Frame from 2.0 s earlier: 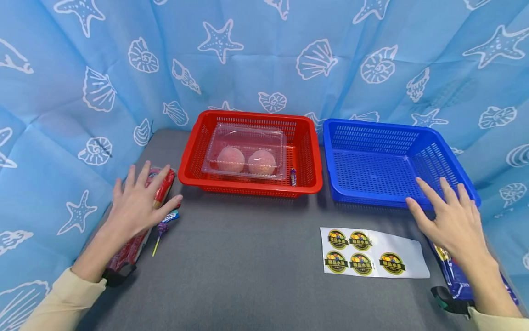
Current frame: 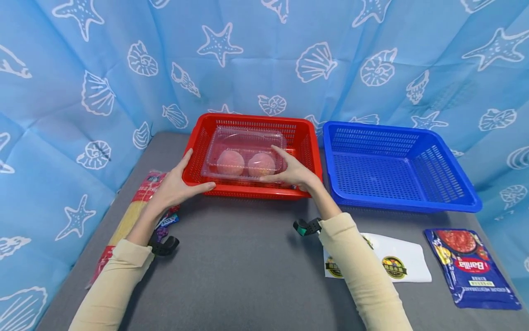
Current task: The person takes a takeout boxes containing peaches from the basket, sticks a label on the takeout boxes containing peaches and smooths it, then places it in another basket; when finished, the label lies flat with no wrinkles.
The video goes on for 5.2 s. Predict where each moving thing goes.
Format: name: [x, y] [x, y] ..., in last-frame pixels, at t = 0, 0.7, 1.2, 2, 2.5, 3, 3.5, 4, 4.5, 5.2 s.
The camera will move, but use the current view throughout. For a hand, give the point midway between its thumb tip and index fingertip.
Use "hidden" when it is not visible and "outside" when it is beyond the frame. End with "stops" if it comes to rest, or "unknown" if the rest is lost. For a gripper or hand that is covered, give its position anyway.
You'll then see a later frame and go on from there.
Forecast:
clear plastic takeout box with two peaches: [246, 154] [244, 152] [247, 151] [255, 145] [262, 136] [267, 164] [266, 209] [258, 240] [253, 243] [251, 238]
right hand: [272, 161] [269, 157] [271, 157] [275, 158] [292, 157] [308, 190] [312, 237] [300, 265] [292, 265] [289, 260]

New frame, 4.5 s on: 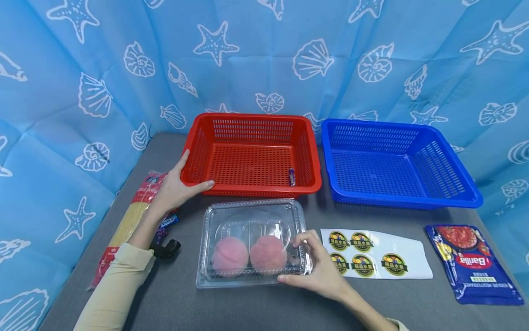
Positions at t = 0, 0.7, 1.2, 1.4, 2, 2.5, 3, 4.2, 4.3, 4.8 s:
left hand: [203, 164] [204, 163] [203, 166] [199, 166] [265, 215] [335, 255] [366, 280] [356, 279] stops
right hand: [291, 264] [289, 259] [287, 254] [292, 251] [345, 239] [361, 234] [368, 230] [376, 245] stops

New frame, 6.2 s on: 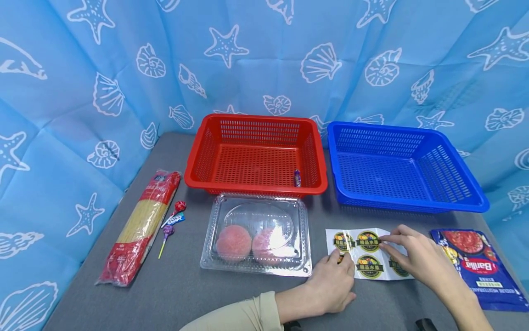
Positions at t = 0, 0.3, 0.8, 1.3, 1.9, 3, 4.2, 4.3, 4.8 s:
round black and gold fruit label: [368, 241] [368, 241] [368, 241] [366, 240] [365, 240] [366, 242] [360, 227] [358, 225] [340, 215]
left hand: [359, 280] [359, 281] [359, 281] [359, 281] [359, 280] [359, 280] [359, 280] [361, 281] [340, 292]
right hand: [385, 246] [385, 246] [384, 245] [380, 245] [373, 244] [380, 241] [379, 228] [377, 226] [359, 217]

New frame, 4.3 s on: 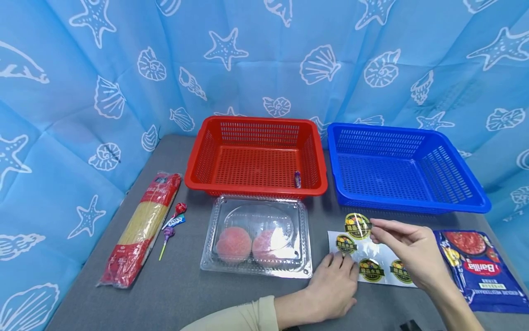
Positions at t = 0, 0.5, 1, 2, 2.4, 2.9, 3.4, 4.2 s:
round black and gold fruit label: [358, 226] [340, 216] [305, 212] [260, 221] stops
left hand: [362, 283] [340, 293] [258, 235] [254, 233] [255, 233] [258, 239] [257, 243] [256, 244]
right hand: [377, 227] [359, 218] [324, 213] [275, 223] [273, 225] [272, 225] [272, 225] [253, 227]

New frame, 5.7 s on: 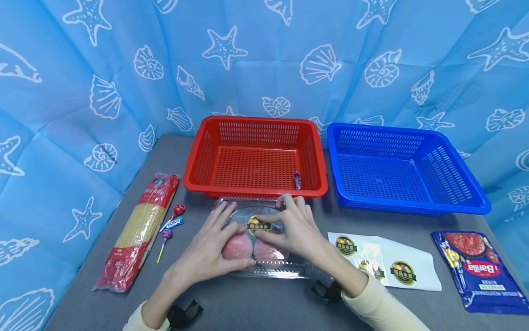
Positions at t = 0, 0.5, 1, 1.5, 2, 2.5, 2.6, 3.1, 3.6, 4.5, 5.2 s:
clear plastic takeout box with two peaches: [258, 238] [258, 238] [258, 238] [258, 238] [258, 238] [258, 238] [258, 238] [258, 238] [258, 238] [261, 237] [296, 241]
round black and gold fruit label: [259, 225] [259, 226] [258, 226] [258, 226] [258, 226] [258, 226] [258, 226] [259, 226] [258, 226] [261, 225] [293, 227]
right hand: [260, 226] [265, 227] [270, 227] [271, 228] [273, 229] [275, 230] [275, 230] [276, 230] [314, 211] [483, 190] [478, 189]

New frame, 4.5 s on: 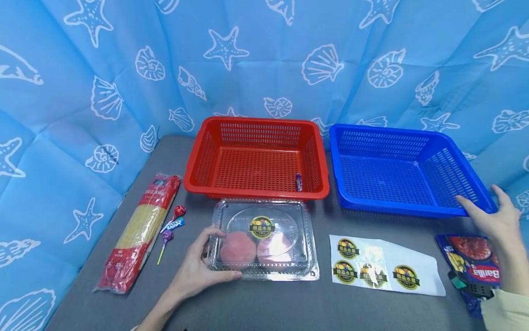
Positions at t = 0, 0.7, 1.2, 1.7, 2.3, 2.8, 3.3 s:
clear plastic takeout box with two peaches: [262, 239] [296, 244] [349, 178] [385, 161] [388, 168] [388, 173] [391, 173]
round black and gold fruit label: [261, 227] [294, 230] [348, 166] [386, 148] [396, 162] stops
left hand: [238, 254] [259, 259] [321, 199] [369, 170] [391, 173] [383, 176] [383, 178]

